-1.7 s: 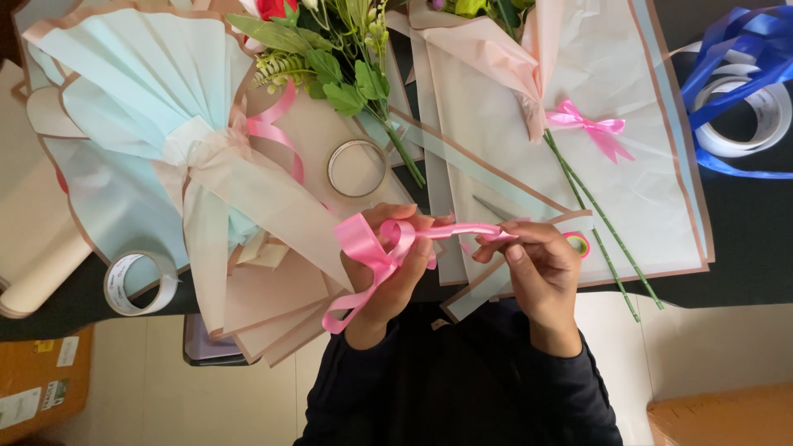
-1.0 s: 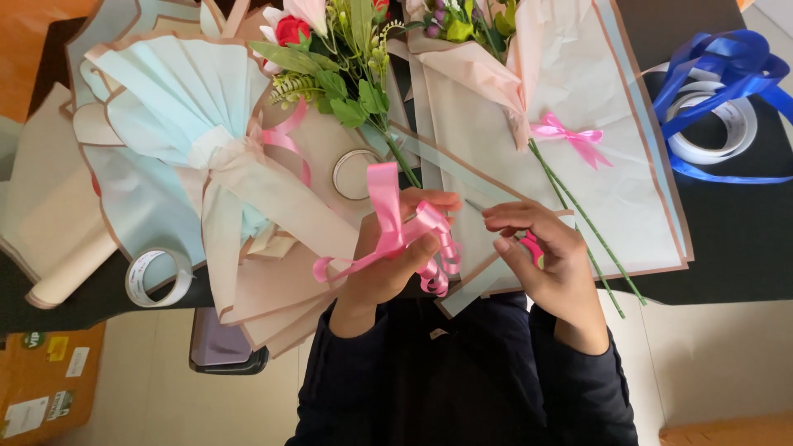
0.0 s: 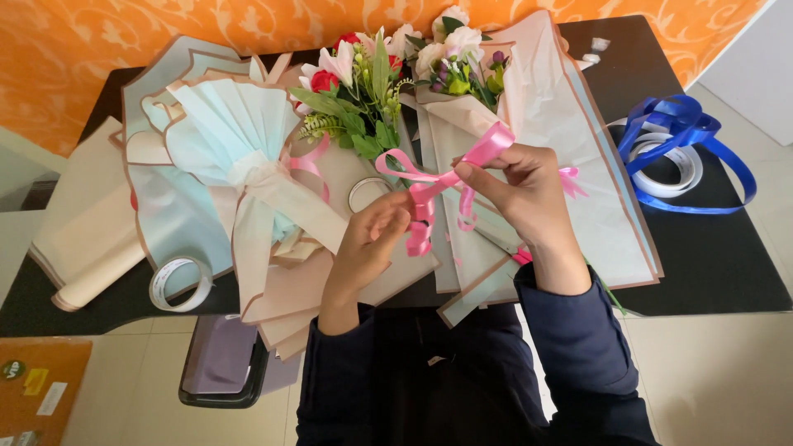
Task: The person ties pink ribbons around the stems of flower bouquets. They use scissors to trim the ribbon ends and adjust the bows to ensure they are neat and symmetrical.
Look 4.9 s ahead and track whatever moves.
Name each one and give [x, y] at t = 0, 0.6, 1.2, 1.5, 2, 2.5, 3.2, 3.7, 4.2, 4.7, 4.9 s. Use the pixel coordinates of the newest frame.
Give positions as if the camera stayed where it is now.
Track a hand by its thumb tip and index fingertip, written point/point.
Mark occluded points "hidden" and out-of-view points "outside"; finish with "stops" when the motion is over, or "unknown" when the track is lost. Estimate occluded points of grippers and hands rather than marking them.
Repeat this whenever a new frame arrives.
pink ribbon bow with long curled tails: [440, 183] [435, 179] [428, 170] [405, 150] [398, 139] [398, 138] [419, 161] [430, 191] [424, 188] stops
left hand: [409, 213]/[417, 190] [420, 190]/[422, 181] [425, 177]/[422, 169] [402, 154]/[400, 151] [390, 145]/[389, 142] [388, 143]/[387, 138] [417, 167]/[411, 158] [437, 207]/[431, 185] [431, 200]/[426, 188] [435, 192]/[420, 177] [422, 195]/[418, 178]
right hand: [455, 172]/[456, 171] [449, 168]/[450, 167] [438, 175]/[438, 162] [451, 183]/[440, 167] [432, 214]/[425, 212] [442, 210]/[429, 205] [510, 197]/[504, 184] [445, 195]/[446, 156] [435, 188]/[432, 148] [431, 183]/[436, 156] [433, 177]/[437, 176]

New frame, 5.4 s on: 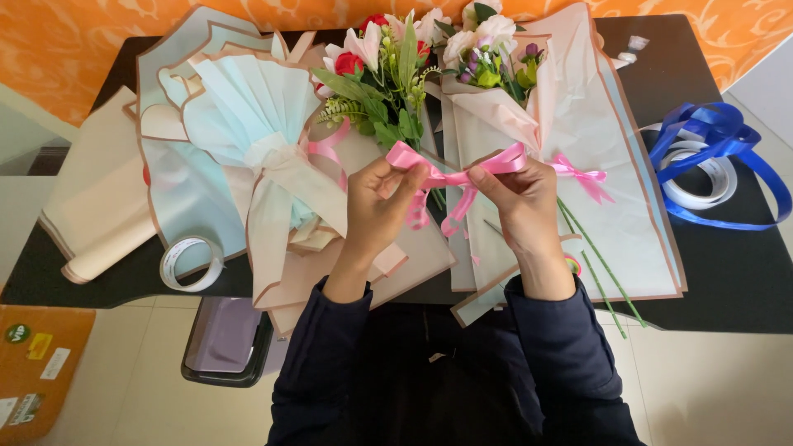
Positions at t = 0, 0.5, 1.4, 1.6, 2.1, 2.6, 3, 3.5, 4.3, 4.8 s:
pink ribbon bow with long curled tails: [452, 180] [451, 175] [430, 159] [433, 161] [440, 163] [444, 163] [446, 163] [461, 171] [471, 183] [471, 190]
left hand: [428, 168]/[430, 169] [420, 163]/[423, 170] [419, 179]/[418, 159] [418, 177]/[421, 168] [422, 177]/[424, 171] [429, 192]/[431, 175] [423, 184]/[435, 186] [437, 202]/[446, 205] [451, 224]/[452, 213] [442, 211]/[448, 192]
right hand: [468, 171]/[475, 178] [469, 164]/[478, 176] [438, 161]/[440, 167] [443, 164]/[444, 166] [445, 166]/[446, 166] [449, 166]/[451, 165] [452, 166]/[452, 163] [466, 174]/[466, 171] [478, 187]/[479, 185] [479, 193]/[480, 189]

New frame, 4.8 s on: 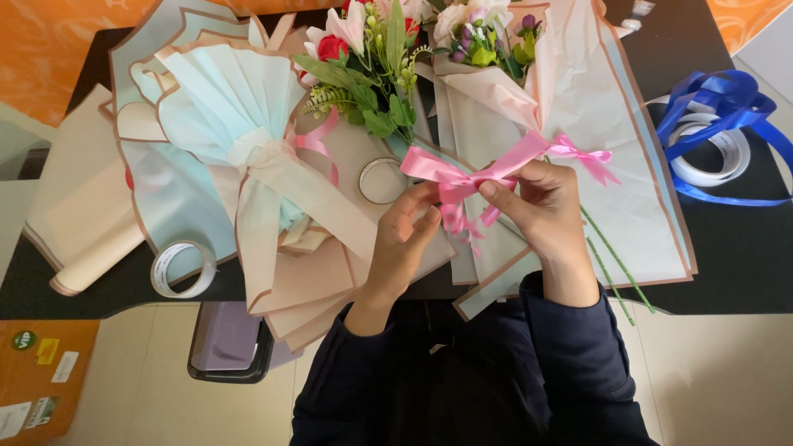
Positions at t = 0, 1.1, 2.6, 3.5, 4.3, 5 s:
pink ribbon bow with long curled tails: [468, 183] [404, 167] [475, 192] [472, 186] [486, 181] [466, 177]
left hand: [438, 208]/[445, 186] [397, 173]/[395, 160] [473, 197]/[473, 193] [474, 190]/[473, 186] [483, 186]/[478, 180] [463, 187]/[459, 184]
right hand: [478, 186]/[478, 182] [472, 250]/[463, 225] [530, 208]/[526, 191] [525, 202]/[539, 175] [503, 201]/[502, 197] [474, 166]/[470, 167]

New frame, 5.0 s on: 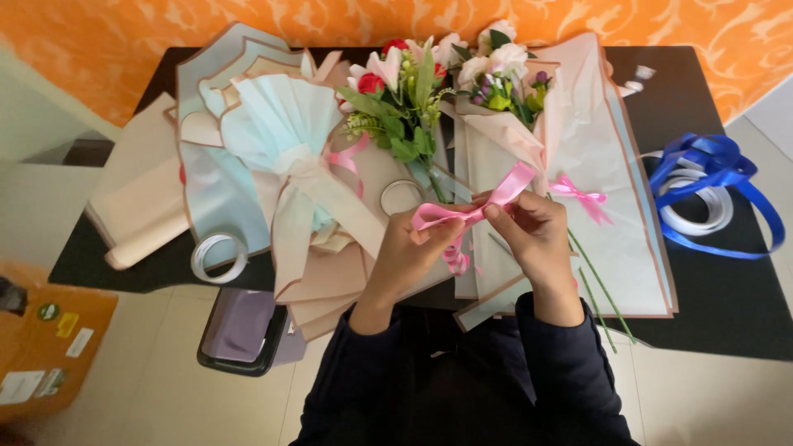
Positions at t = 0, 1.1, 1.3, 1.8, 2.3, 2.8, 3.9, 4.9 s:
pink ribbon bow with long curled tails: [471, 217] [299, 175] [301, 174] [300, 164] [292, 140] [303, 134] [326, 123] [308, 116]
pleated blue and cream paper bouquet wrap: [297, 162] [298, 179] [300, 179] [301, 173] [292, 147] [306, 124] [325, 107] [285, 111]
left hand: [468, 225]/[465, 222] [289, 182]/[288, 188] [288, 182]/[284, 189] [282, 166]/[275, 181] [271, 154]/[253, 141] [308, 144]/[251, 90] [341, 133]/[305, 97] [300, 120]/[283, 110]
right hand: [478, 208]/[475, 209] [308, 170]/[325, 186] [310, 173]/[320, 181] [308, 160]/[325, 170] [308, 141]/[321, 128] [322, 140]/[353, 98] [318, 131]/[341, 74] [408, 216]/[406, 215]

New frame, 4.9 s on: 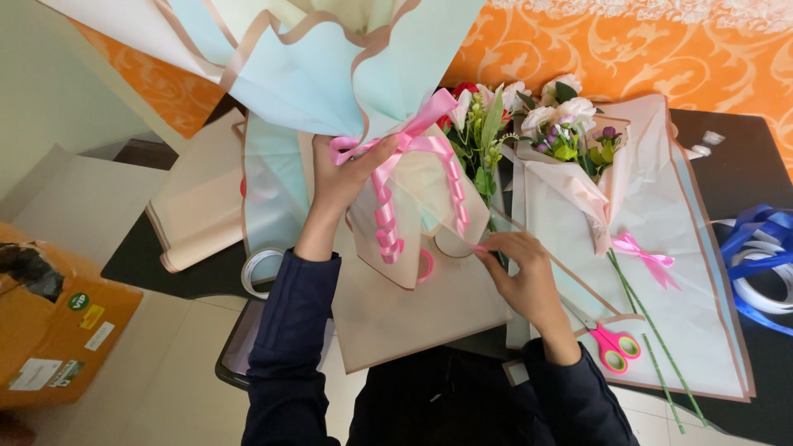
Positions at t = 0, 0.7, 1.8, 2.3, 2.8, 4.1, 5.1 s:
pink ribbon bow with long curled tails: [399, 144] [400, 146] [405, 151] [403, 154] [384, 154] [310, 173] [471, 254]
pleated blue and cream paper bouquet wrap: [378, 136] [378, 138] [382, 141] [381, 146] [362, 148] [301, 178] [333, 155]
left hand: [392, 146]/[377, 135] [393, 140]/[376, 132] [385, 158]/[374, 150] [382, 159]/[372, 154] [372, 161]/[344, 143] [299, 160]/[301, 175] [476, 258]/[468, 254]
right hand: [477, 252]/[476, 250] [487, 277]/[487, 271] [451, 229]/[460, 226] [483, 222]/[488, 221] [482, 230]/[484, 228] [334, 167]/[336, 164] [491, 267]/[493, 262]

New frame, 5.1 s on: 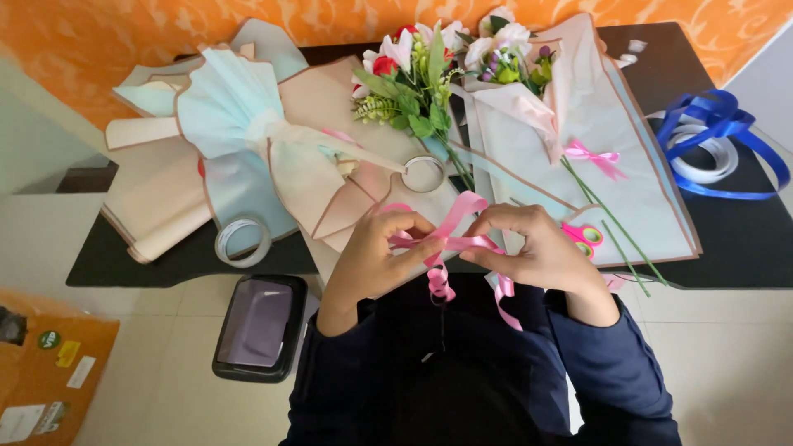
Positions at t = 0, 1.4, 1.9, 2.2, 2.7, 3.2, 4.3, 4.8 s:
pink ribbon bow with long curled tails: [444, 243] [489, 265] [486, 252] [483, 249] [489, 253] [487, 255] [488, 279] [456, 265]
pink-handled scissors: [570, 233] [623, 282] [631, 246] [587, 281] [540, 289] [530, 285] [530, 310] [599, 306]
left hand: [448, 248]/[440, 243] [493, 272]/[491, 275] [493, 255]/[490, 257] [492, 251]/[488, 253] [499, 255]/[495, 258] [498, 255]/[495, 259] [504, 280]/[495, 289] [460, 270]/[457, 282]
right hand: [466, 254]/[468, 249] [616, 272]/[607, 268] [618, 229]/[609, 225] [571, 263]/[553, 267] [514, 278]/[508, 268] [501, 270]/[500, 269] [505, 280]/[508, 299] [604, 264]/[589, 279]

